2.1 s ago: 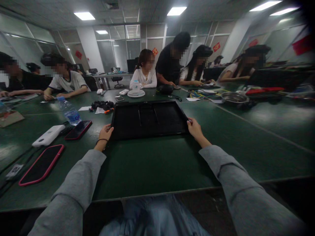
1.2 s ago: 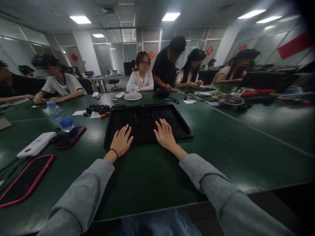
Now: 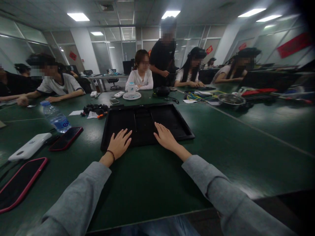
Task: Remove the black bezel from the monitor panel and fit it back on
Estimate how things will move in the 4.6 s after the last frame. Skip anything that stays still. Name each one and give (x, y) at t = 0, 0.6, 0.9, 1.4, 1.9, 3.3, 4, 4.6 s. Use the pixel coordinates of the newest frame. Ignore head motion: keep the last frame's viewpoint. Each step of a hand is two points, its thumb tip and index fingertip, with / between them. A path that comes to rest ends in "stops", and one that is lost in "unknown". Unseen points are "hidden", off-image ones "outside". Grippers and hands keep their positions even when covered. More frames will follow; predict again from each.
left hand: (130, 139)/(132, 131) (130, 139)/(132, 132) (130, 139)/(131, 131) (130, 139)/(132, 132) (130, 139)/(127, 127) (106, 130)/(101, 126) (107, 134)/(106, 128) (107, 141)/(102, 136)
right hand: (155, 133)/(155, 123) (155, 134)/(153, 128) (155, 134)/(153, 128) (155, 133)/(154, 128) (154, 133)/(156, 121) (179, 121)/(188, 114) (185, 126)/(185, 119) (188, 134)/(187, 128)

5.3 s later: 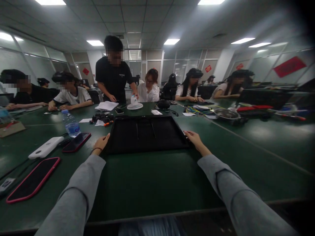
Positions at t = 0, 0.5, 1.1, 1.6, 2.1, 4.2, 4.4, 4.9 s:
black monitor bezel frame: (147, 134) (147, 135) (147, 134) (146, 134) (146, 134) (219, 114) (183, 122) (147, 126)
black monitor panel: (147, 134) (147, 134) (146, 133) (145, 133) (145, 132) (221, 133) stops
left hand: (110, 134)/(109, 138) (110, 131)/(110, 134) (118, 129)/(113, 127) (116, 130)/(113, 128) (116, 130)/(113, 128) (100, 137)/(102, 134) (102, 135)/(103, 134) (113, 135)/(105, 129)
right hand: (184, 132)/(184, 132) (184, 126)/(183, 128) (174, 127)/(178, 123) (175, 127)/(178, 123) (176, 127)/(178, 123) (216, 135)/(227, 124) (202, 133)/(213, 124) (187, 129)/(195, 120)

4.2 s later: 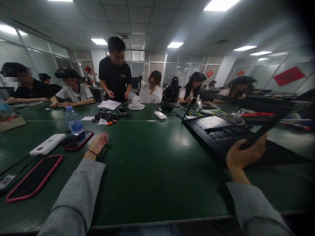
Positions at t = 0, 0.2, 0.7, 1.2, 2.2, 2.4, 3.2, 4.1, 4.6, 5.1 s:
black monitor bezel frame: (231, 119) (192, 125) (154, 127) (152, 128) (153, 131) (153, 129) (153, 125) (153, 139) (154, 133) (149, 114)
black monitor panel: (230, 136) (230, 136) (230, 136) (230, 136) (230, 136) (230, 136) (230, 136) (230, 136) (204, 138) (179, 139)
left hand: (104, 136)/(106, 133) (106, 135)/(107, 133) (118, 134)/(110, 128) (117, 134)/(115, 137) (118, 137)/(117, 135) (116, 136)/(116, 134) (116, 133)/(114, 129) (129, 157)/(128, 149) (126, 149)/(124, 147) (122, 141)/(120, 139)
right hand: (226, 140)/(238, 129) (212, 137)/(223, 129) (194, 132)/(204, 124) (189, 137)/(191, 133) (189, 139)/(190, 135) (191, 138)/(192, 133) (193, 136)/(195, 130) (243, 147)/(269, 145) unknown

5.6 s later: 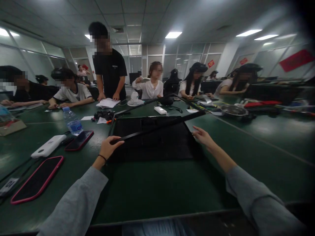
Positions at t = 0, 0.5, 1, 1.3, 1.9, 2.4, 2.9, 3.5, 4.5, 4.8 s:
black monitor bezel frame: (154, 117) (155, 127) (153, 133) (153, 132) (152, 137) (152, 138) (151, 135) (151, 125) stops
left hand: (124, 141)/(121, 139) (127, 149)/(125, 145) (117, 138)/(112, 132) (114, 140)/(113, 135) (113, 144)/(111, 141) (113, 141)/(111, 139) (116, 128)/(107, 125) (137, 121)/(133, 115) (138, 115)/(134, 110) (138, 117)/(135, 112)
right hand: (194, 132)/(192, 127) (192, 132)/(192, 126) (189, 134)/(189, 130) (192, 134)/(190, 129) (194, 139)/(192, 135) (193, 138)/(192, 135) (182, 128)/(188, 122) (157, 121)/(158, 115) (155, 115)/(156, 109) (155, 115)/(156, 109)

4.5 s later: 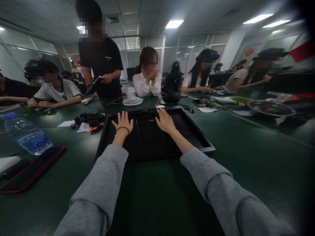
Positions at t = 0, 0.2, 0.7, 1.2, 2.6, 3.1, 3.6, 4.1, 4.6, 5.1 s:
black monitor bezel frame: (150, 133) (150, 133) (148, 135) (150, 143) (282, 140) (254, 130) (223, 119) (201, 119) (162, 133) (152, 130)
black monitor panel: (150, 133) (150, 133) (148, 135) (150, 146) outside outside stops
left hand: (132, 119)/(127, 112) (132, 122)/(127, 115) (105, 137)/(99, 132) (93, 156)/(94, 157) (90, 156)/(95, 156) (90, 157)/(95, 157) (88, 154)/(94, 149) (91, 153)/(90, 144) (82, 152)/(86, 143) (88, 153)/(96, 156)
right hand: (157, 118)/(157, 109) (157, 119)/(157, 110) (195, 131)/(197, 126) (210, 152)/(207, 141) outside unknown

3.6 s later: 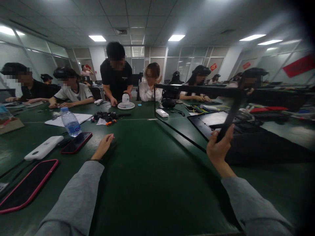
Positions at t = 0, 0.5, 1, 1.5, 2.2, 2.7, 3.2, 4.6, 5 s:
black monitor bezel frame: (194, 118) (182, 118) (159, 125) (153, 124) (156, 122) stops
left hand: (113, 136)/(114, 135) (114, 135)/(111, 132) (112, 132)/(111, 129) (116, 133)/(118, 137) stops
right hand: (213, 135)/(230, 125) (211, 135)/(225, 125) (204, 134)/(212, 126) (192, 136)/(192, 137) (193, 133)/(194, 134) stops

